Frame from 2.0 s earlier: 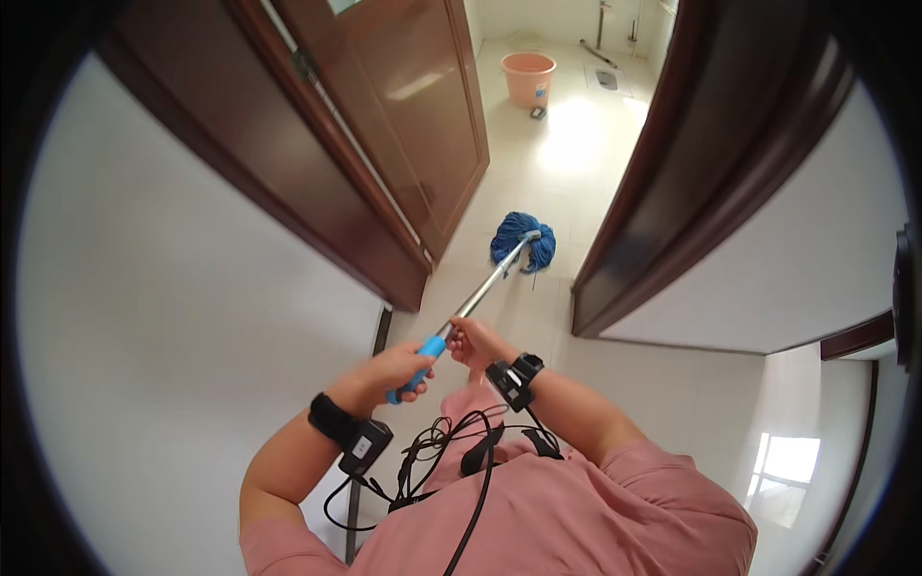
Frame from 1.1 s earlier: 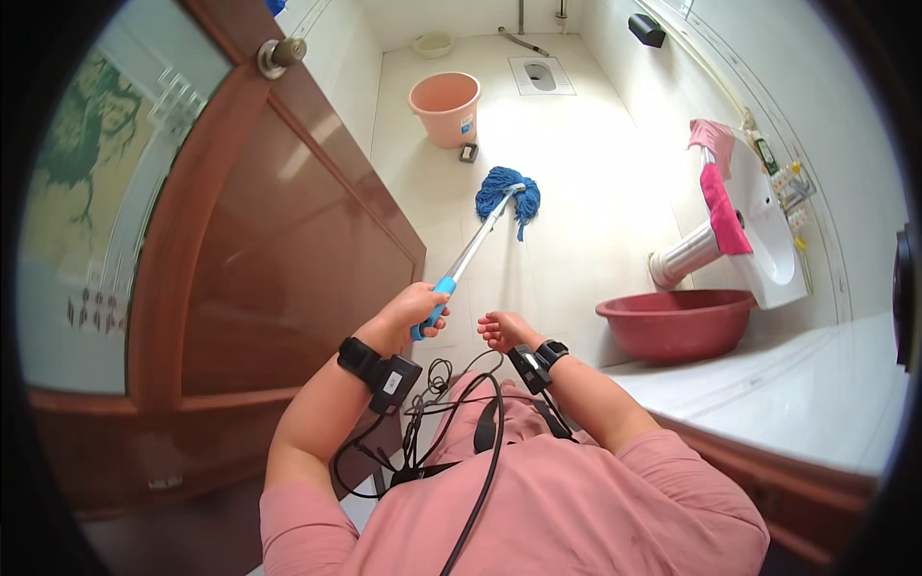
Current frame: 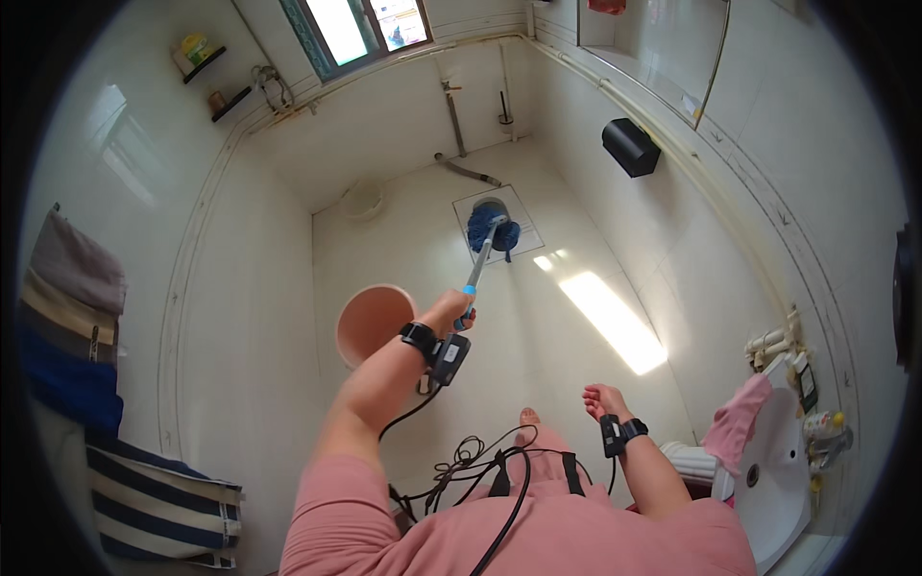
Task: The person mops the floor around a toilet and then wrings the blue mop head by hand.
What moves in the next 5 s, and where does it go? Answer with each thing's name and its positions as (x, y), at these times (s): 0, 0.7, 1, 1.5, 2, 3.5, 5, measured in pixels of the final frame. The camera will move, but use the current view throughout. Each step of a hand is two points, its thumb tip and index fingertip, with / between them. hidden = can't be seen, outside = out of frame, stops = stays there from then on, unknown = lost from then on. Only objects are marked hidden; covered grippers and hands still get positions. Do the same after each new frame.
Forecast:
blue string mop with metal pole: (484, 252) (431, 207) (396, 186) (417, 124) (452, 109) (469, 98) (454, 116)
left hand: (468, 289)/(467, 298) (294, 267)/(305, 263) (269, 199)/(272, 196) (377, 108)/(373, 99) (369, 107)/(362, 101) (398, 70)/(395, 68) (345, 85)/(351, 79)
right hand: (583, 372)/(577, 375) (393, 260)/(388, 272) (355, 239)/(351, 247) (396, 164)/(394, 168) (426, 143)/(425, 142) (435, 133)/(435, 138) (429, 147)/(424, 150)

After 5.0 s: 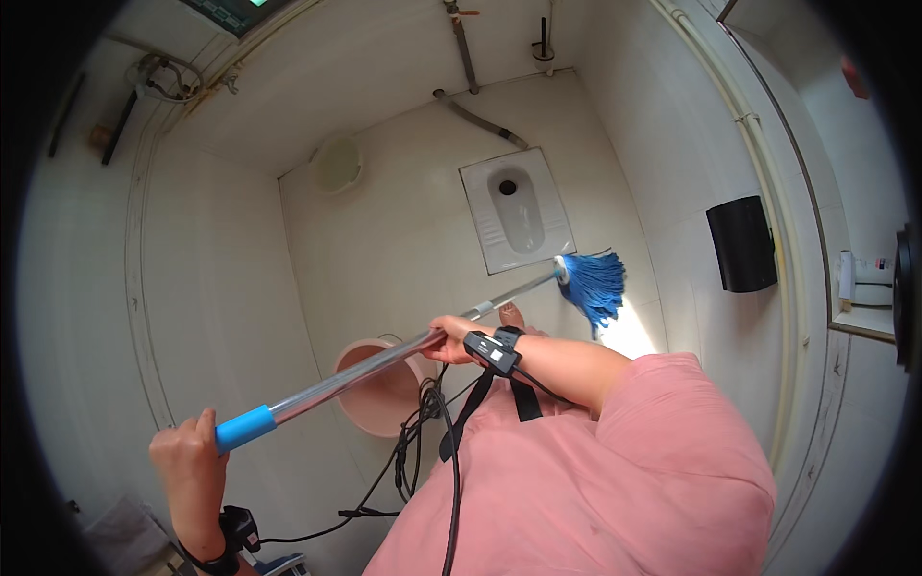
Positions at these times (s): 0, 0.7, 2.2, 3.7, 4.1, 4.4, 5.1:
blue string mop with metal pole: (475, 312) (337, 167) (698, 329) (446, 77) (620, 231) (688, 345) (629, 413)
left hand: (212, 451)/(205, 423) (80, 336)/(77, 305) (652, 189)/(660, 179) unknown
right hand: (420, 321)/(413, 331) (264, 190)/(260, 200) (662, 324)/(660, 326) (376, 49)/(367, 53) (575, 210)/(570, 209) (651, 318)/(650, 315) (606, 388)/(602, 387)

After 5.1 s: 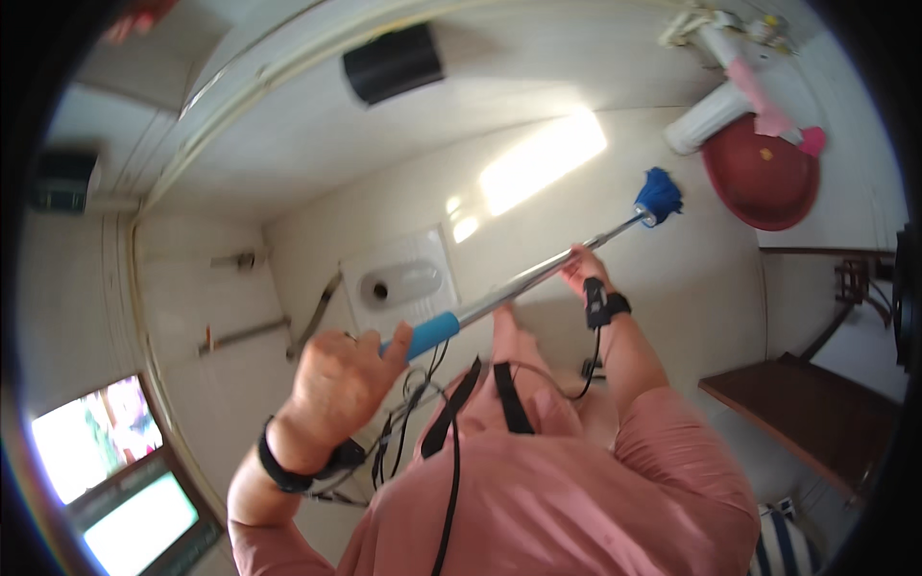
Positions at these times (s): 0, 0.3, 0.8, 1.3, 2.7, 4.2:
blue string mop with metal pole: (594, 242) (418, 396) (306, 534) (328, 559) outside outside
left hand: (389, 363)/(391, 327) (258, 539)/(248, 521) outside outside outside outside
right hand: (579, 238)/(579, 241) (456, 353)/(458, 354) (327, 497)/(331, 502) (338, 544)/(341, 549) outside (277, 554)/(278, 551)

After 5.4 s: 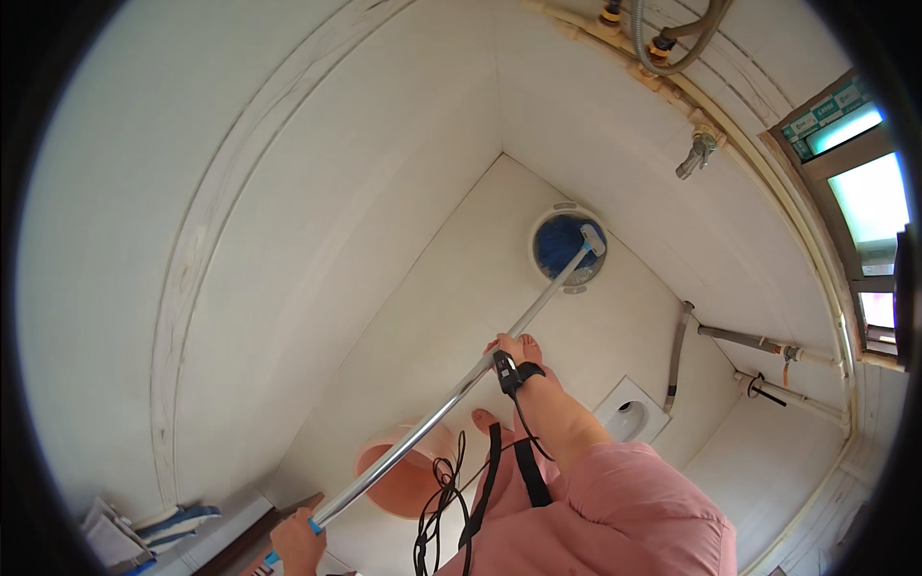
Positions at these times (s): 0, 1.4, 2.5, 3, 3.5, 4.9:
blue string mop with metal pole: (511, 336) (476, 405) (485, 326) (519, 289) (441, 311) (445, 247)
left hand: (322, 532)/(311, 523) outside (400, 381)/(379, 352) (539, 288)/(518, 282) (562, 309)/(559, 307) (317, 437)/(321, 415)
right hand: (496, 337)/(496, 341) (456, 410)/(458, 412) (471, 331)/(470, 338) (469, 332)/(462, 339) (470, 282)/(461, 295) (473, 261)/(468, 268)

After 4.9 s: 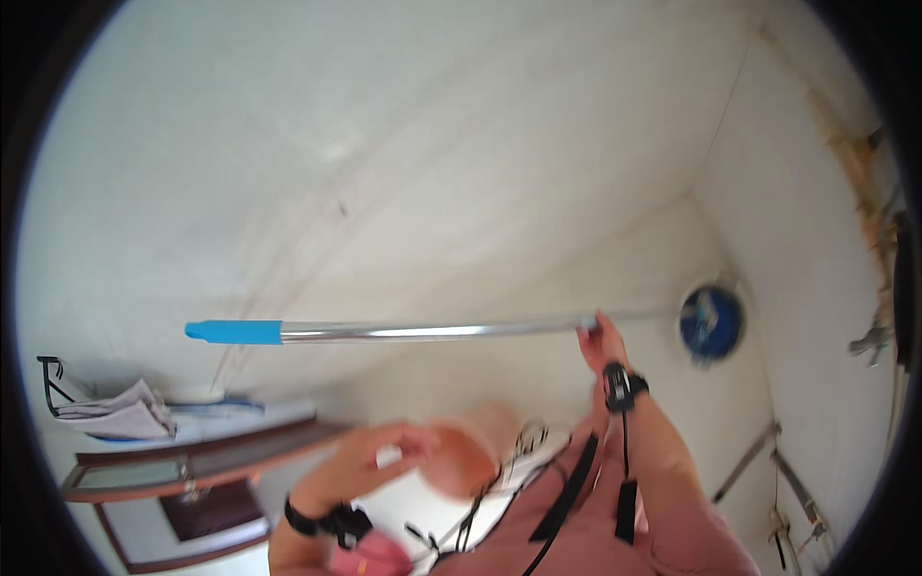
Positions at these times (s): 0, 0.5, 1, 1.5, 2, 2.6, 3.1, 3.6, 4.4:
blue string mop with metal pole: (583, 323) (677, 222) (642, 312) stops
left hand: (417, 477)/(427, 457) (370, 504)/(387, 465) (375, 377)/(397, 359) (292, 142)/(325, 145) (101, 213)/(136, 217) (449, 456)/(467, 450) (493, 496)/(517, 491) (383, 430)/(387, 424) (342, 492)/(349, 493)
right hand: (596, 327)/(590, 332) (689, 218)/(677, 217) (676, 197)/(662, 194) (399, 513)/(390, 474) outside outside/(390, 559) (570, 539)/(558, 517) (565, 550)/(566, 537) outside/(642, 572)

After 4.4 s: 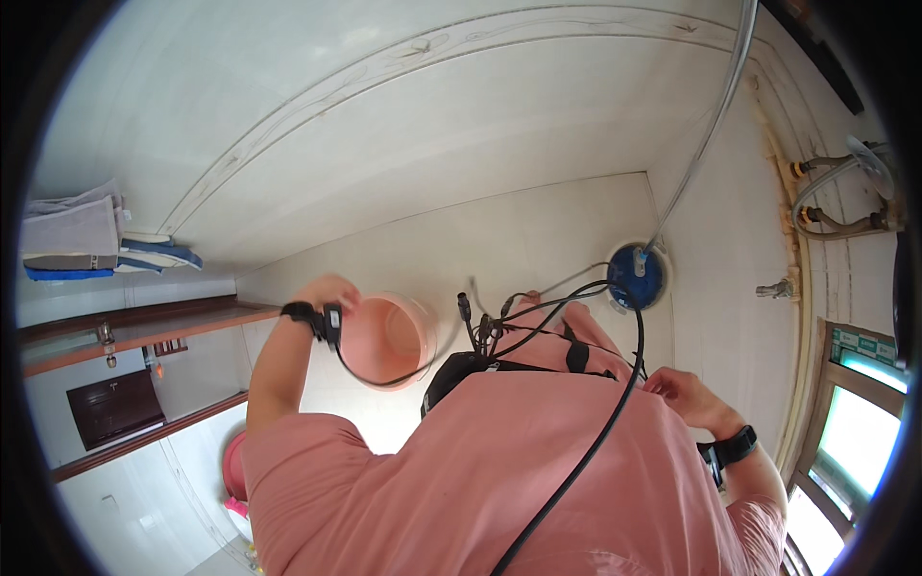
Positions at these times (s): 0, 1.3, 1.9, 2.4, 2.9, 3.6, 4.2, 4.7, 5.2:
left hand: (343, 272)/(347, 278) (416, 434)/(430, 403) (493, 215)/(496, 196) (639, 13)/(643, 38) unknown
right hand: (654, 392)/(652, 388) (639, 399)/(632, 395) (662, 481)/(655, 472) (681, 247)/(670, 248) (491, 382)/(492, 390) (623, 190)/(646, 127) (537, 384)/(514, 391) (618, 229)/(606, 214) (651, 197)/(670, 148)

